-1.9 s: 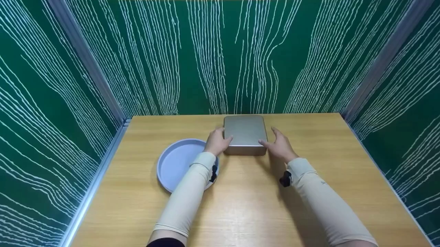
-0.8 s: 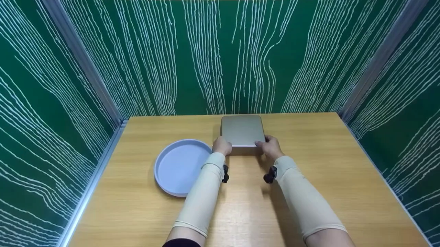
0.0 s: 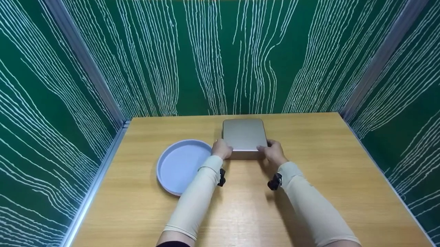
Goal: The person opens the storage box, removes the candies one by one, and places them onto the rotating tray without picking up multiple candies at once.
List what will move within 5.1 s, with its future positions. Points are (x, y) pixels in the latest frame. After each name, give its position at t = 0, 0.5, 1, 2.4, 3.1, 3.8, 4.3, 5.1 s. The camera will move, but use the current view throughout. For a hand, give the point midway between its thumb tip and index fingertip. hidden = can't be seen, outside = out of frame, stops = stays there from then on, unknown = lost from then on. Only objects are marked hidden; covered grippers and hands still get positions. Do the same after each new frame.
square metal tin box: (245, 145) (246, 151) (247, 158) (249, 168) stops
square metal tin lid: (245, 134) (246, 141) (247, 147) (250, 158) (250, 158) (250, 158) (250, 158) (248, 154)
left hand: (239, 147) (239, 152) (242, 160) (245, 169) (244, 170) stops
right hand: (271, 142) (272, 148) (274, 156) (279, 158) (270, 151) (269, 154) (270, 154) (269, 147)

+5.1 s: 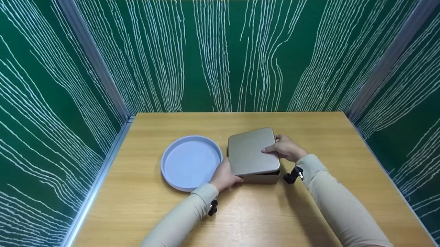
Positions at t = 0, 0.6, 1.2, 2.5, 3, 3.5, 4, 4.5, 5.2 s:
square metal tin lid: (253, 152) (253, 152) (258, 140) (306, 131) (321, 139) (322, 148) (316, 149) (309, 149) (309, 151)
left hand: (247, 169) (246, 168) (246, 166) (240, 162) stops
right hand: (274, 145) (273, 145) (281, 134) (324, 131) (341, 143) (341, 152) (330, 155) (328, 159) (327, 164)

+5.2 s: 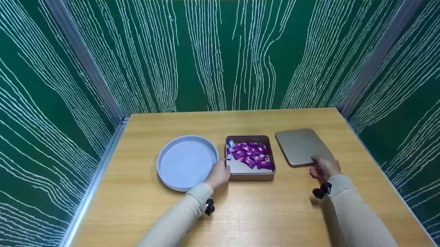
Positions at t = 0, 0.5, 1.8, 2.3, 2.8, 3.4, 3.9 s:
left hand: (236, 161) (237, 161) (230, 149) (214, 146) (194, 146) (170, 148) (168, 155)
right hand: (321, 159) (322, 160) (310, 135) (294, 132) (281, 137) (266, 148) (259, 155)

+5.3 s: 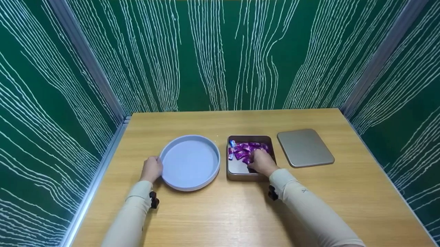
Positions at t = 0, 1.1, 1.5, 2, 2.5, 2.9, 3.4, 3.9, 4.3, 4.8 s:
purple wrapped candy: (248, 161) (241, 147) (230, 145) (208, 146) (195, 161) (193, 168) (193, 171) stops
right hand: (258, 164) (251, 151) (238, 146) (218, 148) (204, 162) (201, 168) (202, 171) (202, 172) (205, 161) (226, 149)

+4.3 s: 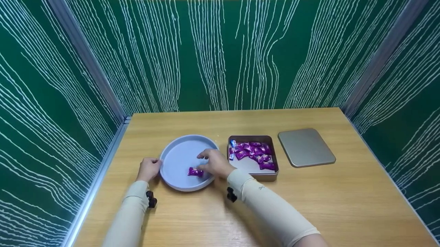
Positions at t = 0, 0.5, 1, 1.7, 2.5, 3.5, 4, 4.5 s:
purple wrapped candy: (241, 154) (241, 154) (241, 154) (241, 154) (240, 157) (224, 142) (210, 145) (202, 154)
right hand: (206, 161) (226, 149) (244, 148) (250, 155) (250, 157) (232, 144) (218, 145) (211, 154)

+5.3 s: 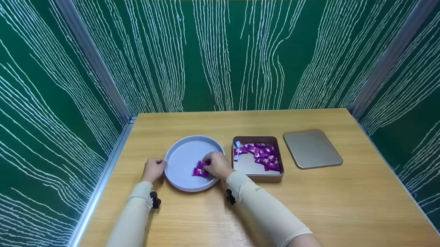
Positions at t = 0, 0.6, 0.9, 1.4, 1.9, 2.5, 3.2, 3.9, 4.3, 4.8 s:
purple wrapped candy: (240, 151) (240, 151) (240, 151) (240, 151) (240, 151) (240, 151) (239, 152) (239, 160) (241, 156) (235, 145)
right hand: (212, 164) (211, 163) (213, 158) (226, 149) (242, 144) (251, 149) (249, 152) (251, 161) (252, 157) (245, 146)

